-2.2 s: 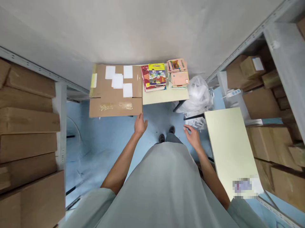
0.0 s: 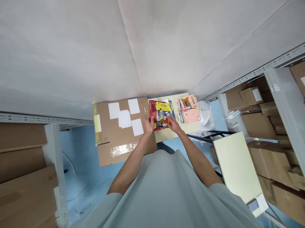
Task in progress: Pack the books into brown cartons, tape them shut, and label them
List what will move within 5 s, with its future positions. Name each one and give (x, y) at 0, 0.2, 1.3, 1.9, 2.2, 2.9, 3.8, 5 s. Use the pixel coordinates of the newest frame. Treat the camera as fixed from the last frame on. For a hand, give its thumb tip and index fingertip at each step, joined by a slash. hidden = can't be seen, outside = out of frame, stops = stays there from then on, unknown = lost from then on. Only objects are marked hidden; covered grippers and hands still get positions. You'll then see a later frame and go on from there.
red paperback book: (155, 114) (147, 113) (264, 181) (267, 187) (288, 195) (278, 170) (293, 169) (262, 166)
left hand: (152, 115)/(152, 117) (144, 115)/(144, 118) (270, 180)/(256, 171) (264, 184)/(257, 174) (281, 184)/(270, 176) (266, 176)/(265, 171) (278, 156)/(271, 151) (268, 157)/(254, 155)
right hand: (166, 123)/(166, 116) (166, 123)/(167, 117) (271, 193)/(260, 183) (277, 194)/(263, 188) (304, 211)/(286, 199) (274, 171)/(267, 166) (299, 180)/(289, 175) (263, 171)/(256, 169)

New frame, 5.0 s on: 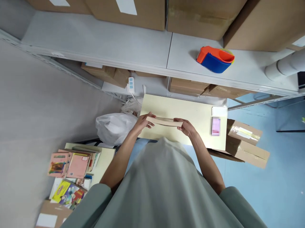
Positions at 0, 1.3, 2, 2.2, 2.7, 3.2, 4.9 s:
red paperback book: (164, 122) (146, 106) stops
translucent white wrapping sheet: hidden hidden (102, 127) (109, 123) (124, 120) (165, 126) (173, 121)
left hand: (154, 113)/(156, 118) (115, 125)/(111, 124) (96, 131)/(101, 130) (100, 130)/(106, 127) (112, 124)/(111, 112) (137, 120)/(140, 117) (153, 110)/(149, 107)
right hand: (176, 118)/(174, 119) (137, 129)/(139, 128) (95, 127)/(104, 125) (108, 117)/(111, 120) (88, 113)/(95, 119) (183, 122)/(193, 125) (198, 124)/(200, 122)

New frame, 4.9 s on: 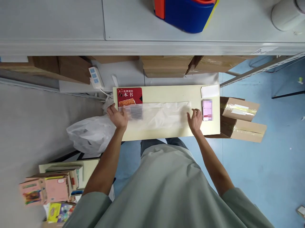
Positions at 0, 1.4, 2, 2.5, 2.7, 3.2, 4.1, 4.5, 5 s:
red paperback book: (130, 103) (130, 103) (129, 105) (97, 104) (144, 109) (169, 114) (166, 114) stops
translucent white wrapping sheet: (157, 115) (156, 115) (158, 115) (159, 115) (173, 114) (173, 114) (151, 117) (150, 119) (149, 117)
left hand: (127, 107)/(122, 105) (126, 113)/(120, 107) (119, 107)/(121, 109) (87, 116)/(86, 111) (131, 119)/(132, 116) (162, 119)/(159, 118) (159, 119)/(156, 119) (157, 120)/(155, 118) (166, 120)/(155, 115)
right hand: (186, 113)/(189, 109) (155, 122)/(158, 111) (133, 126)/(140, 113) (140, 120)/(144, 110) (161, 120)/(158, 115) (178, 120)/(177, 121) (187, 115)/(188, 119) (170, 119)/(170, 121) (174, 106)/(176, 107)

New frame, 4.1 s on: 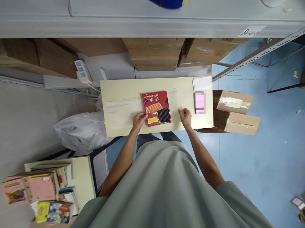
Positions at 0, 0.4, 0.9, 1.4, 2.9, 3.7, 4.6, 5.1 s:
red paperback book: (157, 108) (156, 108) (156, 107) (156, 107) (133, 112) (169, 109) (146, 110) (137, 107)
translucent white wrapping sheet: (138, 110) (136, 111) (137, 110) (134, 110) (127, 113) (167, 109) (145, 110) (134, 107)
left hand: (149, 113)/(147, 114) (148, 115)/(146, 112) (157, 115)/(146, 109) (167, 117)/(164, 109) (123, 122)/(118, 116) (160, 114)/(159, 108) (134, 114)/(134, 110) (122, 114)/(124, 108)
right hand: (179, 109)/(180, 113) (161, 113)/(161, 115) (165, 100)/(167, 100) (162, 98)/(165, 101) (127, 102)/(125, 96) (177, 111)/(180, 110) (158, 113)/(157, 109) (146, 109)/(147, 106)

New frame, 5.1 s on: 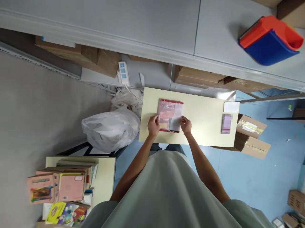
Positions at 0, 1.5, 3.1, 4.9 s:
red paperback book: (170, 116) (156, 107) stops
translucent white wrapping sheet: (170, 116) (156, 107) stops
brown carton with white labels: outside outside outside (210, 157)
left hand: (157, 120)/(159, 115) outside outside unknown
right hand: (179, 120)/(179, 117) (136, 210)/(128, 205) outside (241, 167)/(226, 151)

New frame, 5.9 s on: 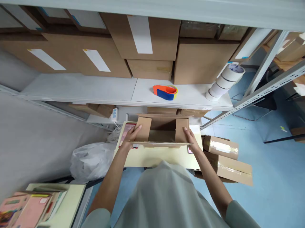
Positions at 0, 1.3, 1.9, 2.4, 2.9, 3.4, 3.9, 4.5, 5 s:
brown carton with white labels: (162, 131) (155, 137) (155, 136) (156, 136) (156, 136) (156, 139) (158, 144) (156, 142) (152, 144)
left hand: (142, 124)/(143, 124) (140, 136)/(128, 120) (139, 132)/(139, 129) (139, 132)/(139, 129) (138, 133)/(137, 129) (137, 136)/(137, 133) (141, 140)/(141, 138) (142, 137)/(142, 137) (141, 108)/(142, 104)
right hand: (185, 128)/(181, 123) (182, 138)/(187, 128) (182, 135)/(184, 130) (181, 132)/(183, 129) (182, 133)/(182, 129) (182, 136)/(182, 132) (181, 141)/(181, 136) (179, 135)/(179, 131) (162, 95)/(167, 90)

